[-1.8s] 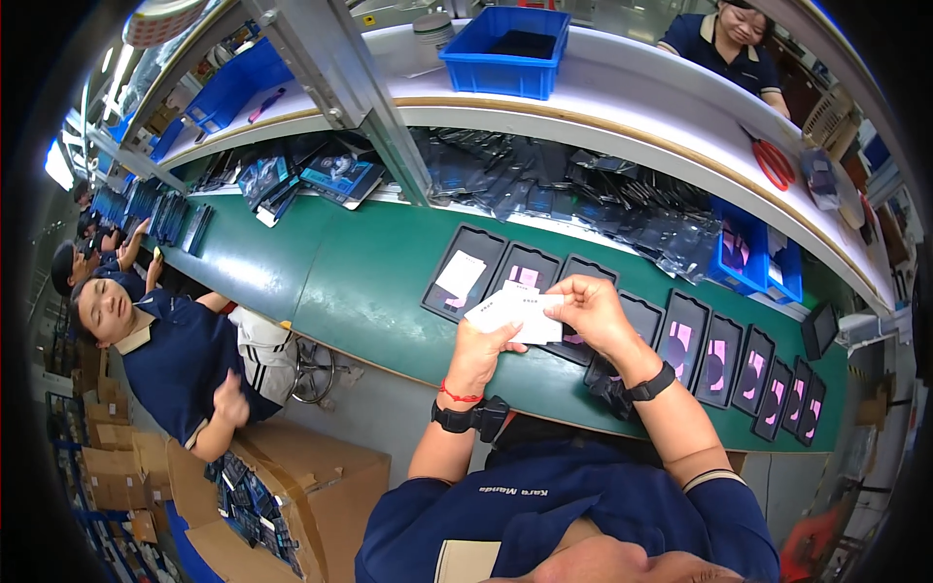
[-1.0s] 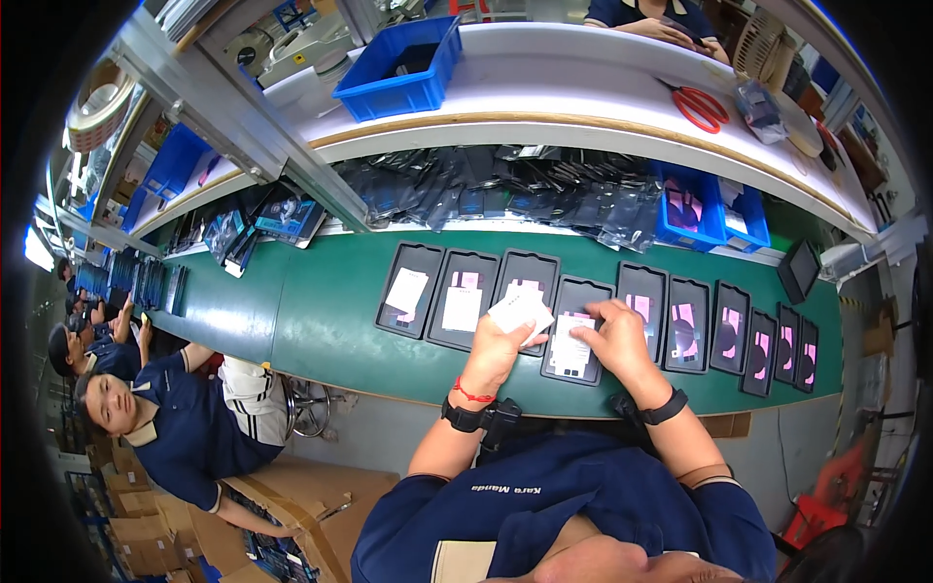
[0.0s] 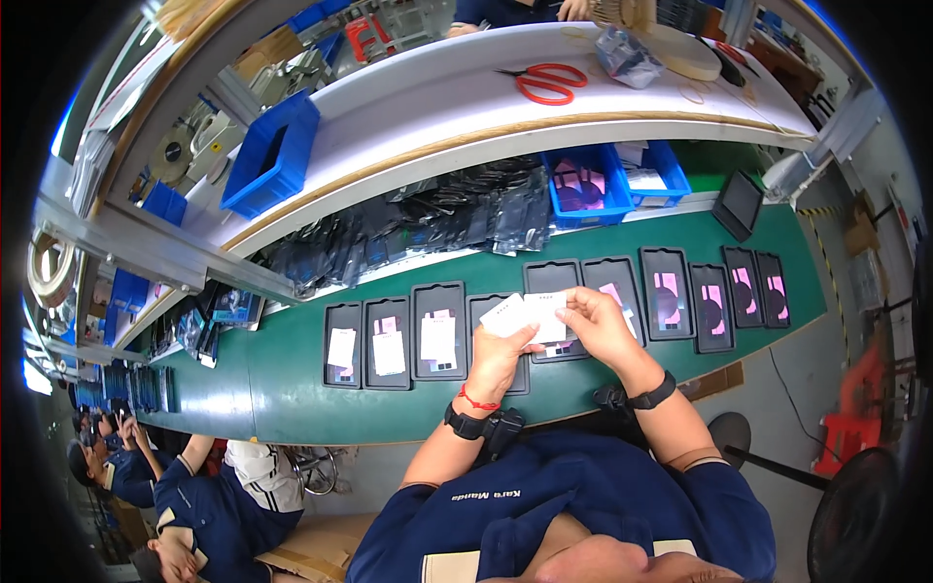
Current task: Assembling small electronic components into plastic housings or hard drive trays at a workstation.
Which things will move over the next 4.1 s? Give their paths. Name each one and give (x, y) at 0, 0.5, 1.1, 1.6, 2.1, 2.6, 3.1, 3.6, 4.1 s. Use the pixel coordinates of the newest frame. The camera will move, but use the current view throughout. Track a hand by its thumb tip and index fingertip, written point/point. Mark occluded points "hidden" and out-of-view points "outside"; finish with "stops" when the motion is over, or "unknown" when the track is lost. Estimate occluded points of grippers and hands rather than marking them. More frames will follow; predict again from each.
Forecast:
stack of white cards: (516, 316) (578, 311) (623, 296) (658, 302) (660, 295) (678, 300) (638, 194) (646, 179) (646, 179)
black tray with pink parts: (773, 290) (773, 290) (773, 290) (773, 290) (773, 290) (773, 290) (773, 290) (750, 270) (730, 282)
white card: (545, 316) (530, 323) (512, 331) stops
white card: hidden (597, 310) (583, 315) (571, 320) stops
white card: hidden hidden hidden hidden (734, 288) (715, 295) stops
white card: hidden hidden hidden hidden hidden (694, 297) (784, 288) (751, 278) (728, 292)
left hand: (530, 324)/(527, 306) (593, 325)/(589, 304) (623, 309)/(622, 295) (659, 309)/(659, 297) (663, 306)/(664, 292) (684, 314)/(682, 302) (640, 195)/(631, 185) (676, 334)/(694, 300) (625, 376)/(650, 327)
right hand: (565, 308)/(566, 303) (605, 310)/(612, 306) (669, 291)/(683, 287) (709, 297)/(723, 293) (747, 283)/(744, 284) (681, 303)/(684, 307) (784, 285)/(784, 284) (724, 295)/(752, 267) (705, 299)/(736, 269)

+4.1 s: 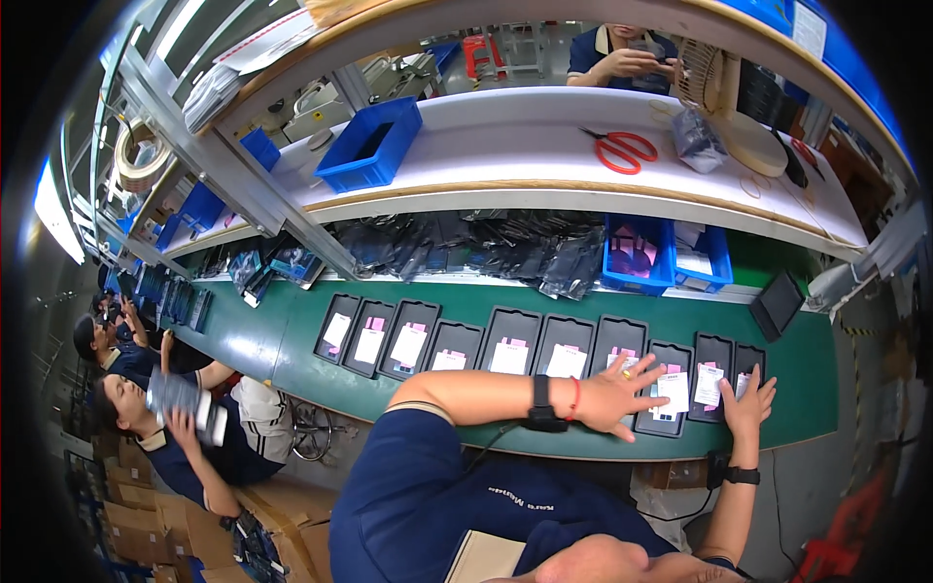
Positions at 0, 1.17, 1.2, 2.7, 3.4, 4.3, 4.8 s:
black tray with pink parts: (410, 341) (410, 341) (410, 341) (410, 341) (410, 341) (410, 341) (398, 362)
black tray with pink parts: (453, 351) (453, 351) (453, 351) (453, 351) (453, 351) (432, 398) (409, 390)
shiny anti-static bag: hidden hidden hidden hidden hidden (431, 312) (393, 339)
shiny anti-static bag: hidden hidden hidden hidden (402, 306) (397, 366) (384, 366)
left hand: (623, 435)/(661, 397) (465, 209)/(466, 191) (462, 209)/(462, 190) (411, 290)/(414, 275) (489, 214)/(488, 198) (420, 332)/(437, 316) (385, 354)/(402, 333)
right hand: (721, 387)/(758, 366) (592, 204)/(584, 186) (593, 204)/(584, 185) (456, 206)/(456, 191) (461, 390)/(462, 353) (460, 429)/(461, 397) (449, 446)/(453, 389)

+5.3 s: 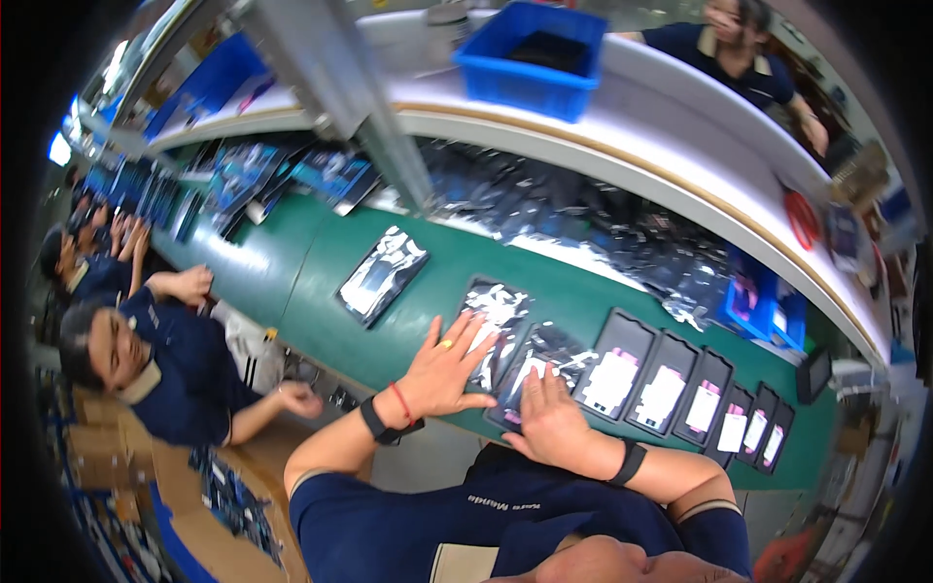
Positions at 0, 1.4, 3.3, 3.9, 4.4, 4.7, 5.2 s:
black tray with pink parts: (488, 335) (365, 305) stops
black tray with pink parts: (536, 382) (414, 333) stops
black tray with pink parts: (662, 383) (662, 383) (647, 375) (612, 352) (530, 341) stops
black tray with pink parts: (704, 396) (704, 396) (704, 396) (704, 396) (686, 392) (650, 373) (581, 353)
black tray with pink parts: (732, 424) (732, 424) (732, 424) (732, 424) (732, 424) (717, 404) (641, 382)
black tray with pink parts: (757, 426) (757, 426) (757, 426) (757, 426) (757, 426) (744, 415) (685, 385)
black tray with pink parts: (774, 437) (774, 437) (774, 437) (774, 437) (774, 437) (769, 431) (727, 403)
shiny anti-static bag: (491, 324) (366, 303) stops
shiny anti-static bag: (545, 369) (414, 327) stops
shiny anti-static bag: hidden (711, 271) (540, 339) stops
shiny anti-static bag: hidden hidden (654, 372) (623, 345) (542, 338) stops
shiny anti-static bag: hidden hidden hidden (688, 283) (682, 385) (647, 368) (581, 350)
white card: (732, 431) (732, 431) (732, 431) (732, 431) (732, 431) (720, 411) (647, 388)
white card: (754, 433) (754, 433) (754, 433) (749, 427) (746, 423) (744, 421) (687, 402)
white card: (773, 443) (773, 443) (773, 443) (773, 443) (773, 443) (767, 437) (722, 408)
left hand: (494, 405)/(493, 337) (589, 413)/(605, 372) (624, 421)/(643, 392) (610, 419)/(627, 382) (664, 444)/(683, 407) (634, 425)/(653, 392) (567, 413)/(588, 380)
right hand: (511, 439)/(530, 385) (679, 293)/(681, 268) (690, 352)/(687, 341) (715, 285)/(715, 266) (703, 460)/(731, 419) (700, 452)/(730, 416) (647, 433)/(680, 391)

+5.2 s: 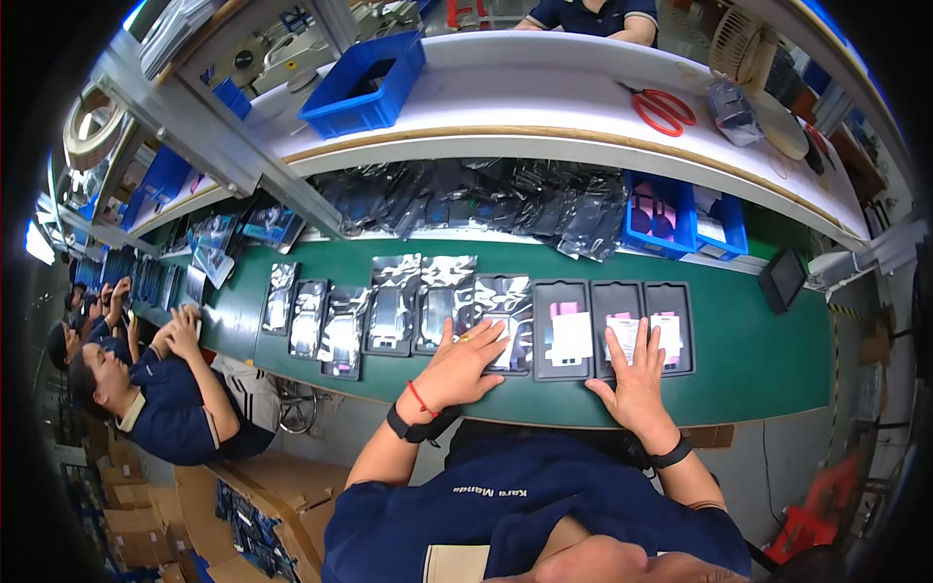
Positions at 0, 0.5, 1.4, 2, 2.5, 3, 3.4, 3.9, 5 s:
black tray with pink parts: (308, 318) (308, 318) (308, 318) (308, 318) (308, 318) (308, 318) (298, 326) (253, 305) hidden
black tray with pink parts: (344, 332) (344, 332) (344, 332) (344, 332) (344, 332) (344, 332) (341, 323) (283, 300) hidden
black tray with pink parts: (391, 315) (391, 315) (391, 315) (391, 315) (391, 315) (391, 315) (389, 318) (316, 305) hidden
black tray with pink parts: (503, 321) (497, 327) (497, 327) (497, 327) (497, 327) (497, 327) (497, 327) (396, 318) hidden
black tray with pink parts: (563, 331) (560, 331) (560, 331) (561, 328) (563, 331) (552, 329) (554, 329) (449, 321) hidden
black tray with pink parts: (618, 324) (616, 331) (617, 330) (618, 332) (618, 332) (618, 332) (610, 331) (504, 321) hidden
black tray with pink parts: (666, 328) (669, 328) (669, 328) (669, 328) (669, 328) (662, 324) (657, 329) (552, 313) (414, 311)
shiny anti-static bag: (308, 316) (308, 316) (308, 316) (308, 316) (308, 316) (308, 316) (298, 326) (253, 305) hidden
shiny anti-static bag: (344, 326) (344, 326) (344, 326) (344, 326) (344, 326) (344, 326) (342, 318) (283, 296) hidden
shiny anti-static bag: (394, 302) (394, 302) (394, 302) (394, 302) (394, 302) (394, 302) (376, 315) (303, 303) hidden
shiny anti-static bag: (503, 318) (497, 325) (497, 325) (497, 325) (497, 325) (497, 325) (497, 325) (394, 315) hidden
shiny anti-static bag: hidden hidden (618, 325) (618, 330) (618, 330) (618, 330) (609, 329) (501, 318) hidden
shiny anti-static bag: hidden hidden hidden (564, 320) (564, 325) (555, 323) (553, 327) (445, 319) hidden
shiny anti-static bag: hidden hidden hidden hidden (586, 224) (663, 315) (656, 320) (555, 304) (414, 306)
left hand: (497, 378)/(508, 342) (549, 235)/(553, 220) (590, 169)/(594, 155) (566, 399)/(576, 348) (566, 407)/(572, 350) (563, 393)/(562, 338) (353, 328)/(311, 334) (281, 307)/(253, 306) (392, 325)/(396, 334)
right hand: (591, 382)/(612, 330) (610, 179)/(601, 158) (601, 389)/(615, 347) (589, 162)/(584, 142) (587, 198)/(574, 177) (647, 380)/(657, 339) (651, 382)/(654, 338) (553, 369)/(547, 327) (721, 305)/(736, 298)

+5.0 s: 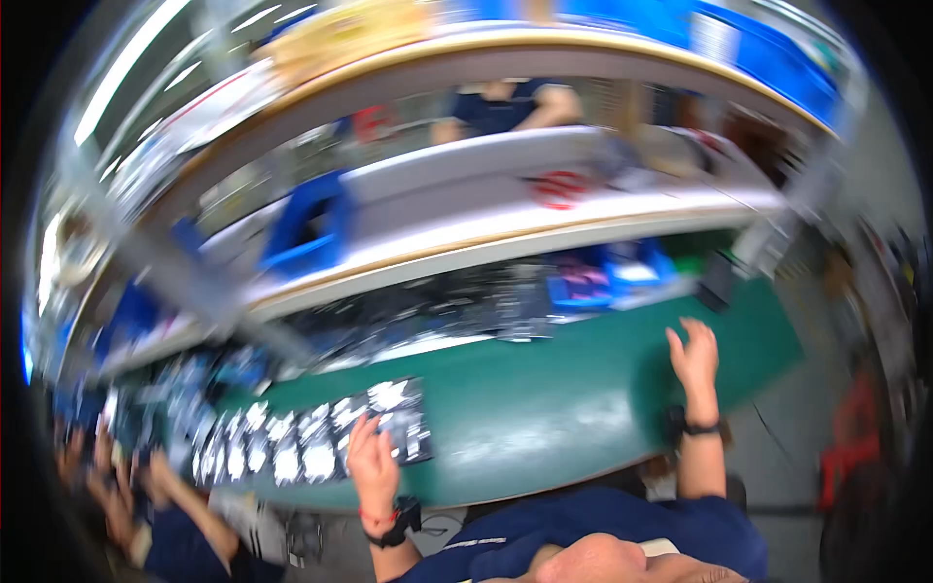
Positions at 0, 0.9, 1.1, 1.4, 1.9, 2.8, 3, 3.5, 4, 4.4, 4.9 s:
stack of black trays: (716, 280) (665, 346) (619, 367) (603, 379) (664, 387) (658, 385) (652, 386) (622, 400) (665, 387) (667, 396) (707, 387)
empty black tray: hidden hidden hidden hidden (570, 411) (458, 416) (446, 413) (456, 418) stops
empty black tray: hidden hidden hidden hidden hidden hidden hidden hidden (593, 400) (606, 386) (606, 386)
left hand: (384, 439)/(389, 446) (630, 400)/(625, 381) (608, 387)/(601, 383) (585, 392)/(585, 393) (574, 402)/(565, 407) (534, 439)/(528, 403) (510, 446)/(508, 416) (619, 398)/(611, 404) (594, 378)/(578, 389) (667, 387)/(662, 395) (657, 374)/(646, 382)
right hand: (672, 336)/(684, 323) (662, 375)/(687, 356) (607, 405)/(627, 388) (601, 409)/(614, 415) (676, 385)/(685, 386) (669, 376)/(685, 374) (670, 375)/(672, 375) (621, 402)/(633, 396) (677, 374)/(679, 378) (677, 382)/(678, 387) (719, 371)/(719, 377)

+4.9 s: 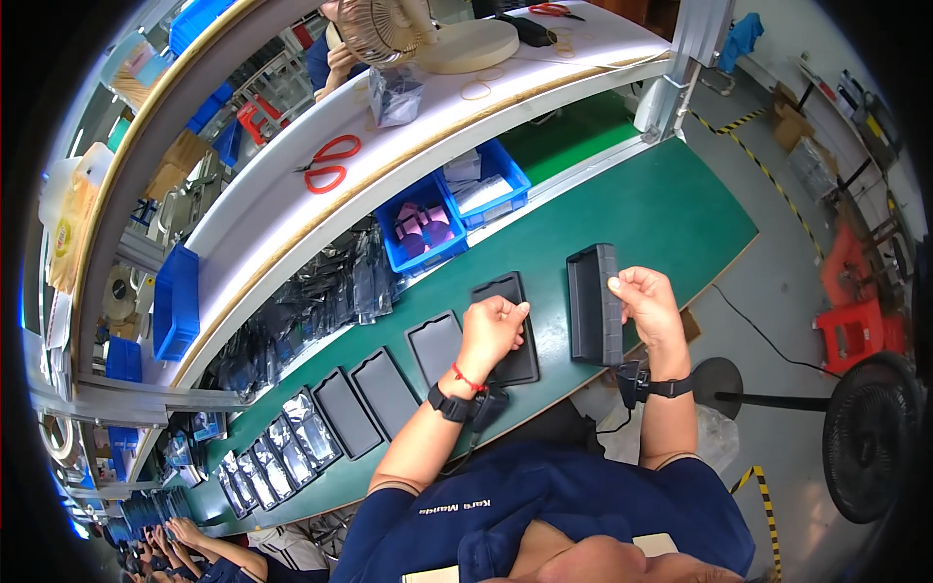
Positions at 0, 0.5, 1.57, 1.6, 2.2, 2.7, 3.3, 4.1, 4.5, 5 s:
stack of black trays: (595, 305) (606, 306) (657, 270) (657, 271) (698, 252) (693, 242) (682, 253) (623, 241) (646, 244) (605, 243)
empty black tray: (506, 328) (502, 300) stops
empty black tray: hidden (586, 309) (513, 278) stops
empty black tray: hidden hidden hidden hidden (641, 262) (636, 222) stops
empty black tray: hidden hidden hidden hidden hidden hidden hidden hidden (661, 212) (710, 214)
left hand: (527, 306)/(520, 317) (585, 288)/(582, 303) (648, 249)/(639, 264) (656, 247)/(647, 262) (655, 245)/(644, 244) (666, 220)/(661, 236) (684, 232)/(683, 237) (626, 214)/(621, 221) (645, 225)/(639, 223) (600, 227)/(598, 220)
right hand: (608, 280)/(612, 286) (616, 283)/(619, 289) (669, 244)/(666, 252) (666, 244)/(663, 253) (723, 236)/(719, 243) (712, 224)/(704, 229) (692, 233)/(688, 241) (693, 210)/(696, 201) (689, 224)/(687, 215) (710, 197)/(723, 183)

